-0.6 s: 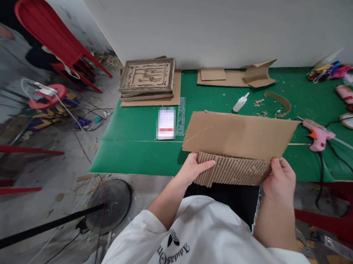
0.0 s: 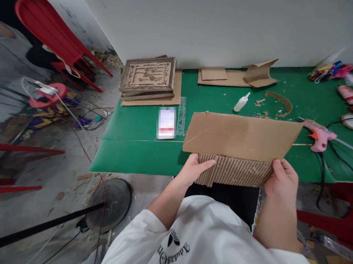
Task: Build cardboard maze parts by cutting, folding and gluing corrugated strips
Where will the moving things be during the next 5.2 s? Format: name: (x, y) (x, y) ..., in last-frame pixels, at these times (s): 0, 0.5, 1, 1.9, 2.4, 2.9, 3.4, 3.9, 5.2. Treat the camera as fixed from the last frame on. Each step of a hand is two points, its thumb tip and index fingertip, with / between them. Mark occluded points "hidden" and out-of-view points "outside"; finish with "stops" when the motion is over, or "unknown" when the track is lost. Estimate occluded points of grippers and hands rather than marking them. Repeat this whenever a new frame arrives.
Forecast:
flat rectangular cardboard sheet: (242, 137) (240, 136) (243, 138) (242, 136) (227, 134) (215, 134) (214, 134) (213, 133) (211, 133)
notched corrugated cardboard piece: (234, 171) (233, 171) (235, 171) (233, 171) (225, 170) stops
left hand: (217, 161)/(215, 154) (217, 161)/(215, 154) (218, 163)/(217, 158) (216, 161)/(214, 154) (204, 151)/(203, 149) (200, 151)/(195, 147) (200, 151)/(194, 146) (198, 150)/(193, 147) (196, 150)/(191, 144)
right hand: (274, 160)/(273, 159) (271, 160)/(274, 156) (274, 160)/(275, 157) (272, 159)/(274, 155) (264, 157)/(266, 152) (256, 163)/(260, 152) (257, 161)/(259, 152) (256, 160)/(261, 153) (259, 158)/(262, 154)

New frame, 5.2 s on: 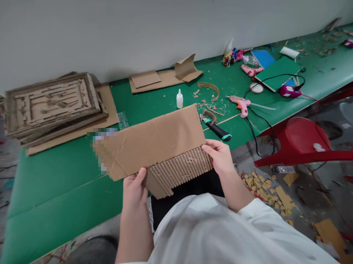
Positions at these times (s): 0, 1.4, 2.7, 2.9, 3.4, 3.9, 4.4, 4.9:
flat rectangular cardboard sheet: (152, 142) (178, 129) (181, 127) (181, 127) (179, 127) (209, 114) (212, 120) (200, 122)
notched corrugated cardboard piece: (178, 170) (184, 165) (184, 164) (184, 164) (187, 166) (212, 157) (214, 159) (204, 158)
left hand: (144, 167)/(141, 161) (147, 165)/(145, 164) (144, 164)/(144, 164) (144, 164)/(144, 165) (143, 162)/(144, 163) (170, 151)/(170, 153) (177, 149)/(178, 151) (168, 151)/(167, 152)
right hand: (200, 146)/(203, 140) (209, 138)/(212, 136) (210, 137)/(213, 135) (209, 137)/(213, 136) (208, 138)/(211, 137) (236, 135)/(239, 136) (235, 139)/(239, 138) (229, 136)/(232, 135)

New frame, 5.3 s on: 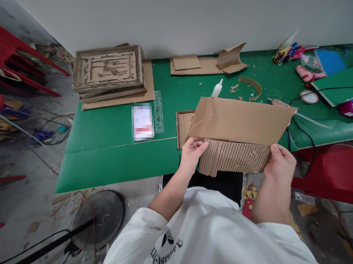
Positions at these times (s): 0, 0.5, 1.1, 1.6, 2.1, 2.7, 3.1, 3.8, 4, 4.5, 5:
flat rectangular cardboard sheet: (240, 121) (211, 133) (160, 103) (155, 105) (155, 105) (155, 105) (155, 105) (155, 105) (155, 105) (157, 101) (158, 102)
notched corrugated cardboard piece: (234, 157) (219, 167) (212, 158) (202, 141) (198, 127) (199, 122) (199, 123) (199, 123) (199, 122) (221, 103) (247, 89)
left hand: (209, 143)/(203, 140) (177, 142)/(171, 135) (130, 119)/(123, 119) (148, 122)/(139, 115) (184, 123)/(171, 112) (187, 119)/(176, 112) (187, 119)/(176, 112) (187, 119)/(175, 112) (186, 118)/(174, 112) (160, 108)/(148, 94) (158, 116)/(150, 93)
right hand: (270, 144)/(274, 144) (246, 144)/(249, 145) (239, 137)/(238, 136) (229, 117)/(229, 118) (223, 127)/(223, 123) (223, 119)/(222, 118) (225, 117)/(222, 118) (225, 119)/(222, 118) (226, 118)/(224, 117) (248, 109)/(250, 105) (269, 110)/(276, 105)

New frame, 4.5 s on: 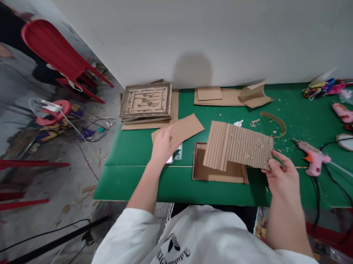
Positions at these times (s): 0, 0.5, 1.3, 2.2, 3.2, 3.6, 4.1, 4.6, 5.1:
flat rectangular cardboard sheet: (179, 131) (180, 129) (191, 137) (218, 148) (210, 160) (212, 159) (213, 183) (211, 195) (210, 191)
notched corrugated cardboard piece: (239, 146) (267, 138) (273, 125) (224, 169) (278, 119) (272, 115) (258, 123) stops
left hand: (182, 141)/(173, 127) (178, 144)/(175, 124) (184, 155)/(184, 132) (196, 180)/(197, 165) (202, 177)/(208, 155) (204, 173)/(210, 153) (203, 200)/(210, 176) (204, 214)/(210, 193) (203, 208)/(210, 194)
right hand: (267, 159)/(270, 152) (292, 164)/(300, 159) (299, 142)/(305, 140) (264, 173)/(261, 164) (307, 141)/(309, 144) (296, 131)/(296, 132) (282, 143)/(288, 135) (248, 209)/(251, 204) (243, 205)/(246, 200)

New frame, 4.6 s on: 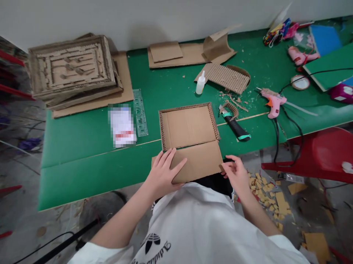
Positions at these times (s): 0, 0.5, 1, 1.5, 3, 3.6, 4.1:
black and green utility knife: (235, 125) (235, 125) (235, 125) (235, 125) (235, 125) (231, 122) (240, 137)
left hand: (182, 181)/(185, 160) (180, 175)/(185, 161) stops
right hand: (222, 163)/(225, 158) (218, 160)/(221, 156) (216, 159)/(220, 155) (215, 159)/(219, 155) (216, 160)/(219, 156) (231, 128)/(236, 121) (237, 136)/(239, 125)

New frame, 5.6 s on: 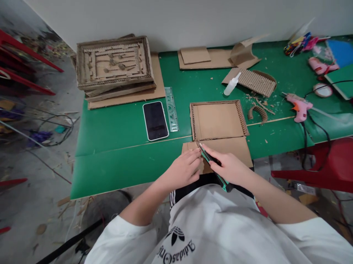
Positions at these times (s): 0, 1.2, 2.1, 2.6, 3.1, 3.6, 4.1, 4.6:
black and green utility knife: (214, 166) (210, 172) (206, 173) (204, 176) (205, 181) (206, 190) (208, 198) (209, 209)
left hand: (199, 170)/(203, 160) (200, 177)/(200, 161) (201, 177)/(199, 163) (199, 175)/(197, 163) (199, 174)/(198, 161) (199, 175)/(197, 162) (197, 173)/(197, 162) (196, 173)/(197, 162)
right hand: (211, 161)/(201, 144) (207, 163)/(201, 145) (204, 163)/(199, 146) (202, 166)/(199, 149) (203, 171)/(200, 154) (204, 178)/(200, 159) (206, 186)/(201, 165) (207, 195)/(202, 173)

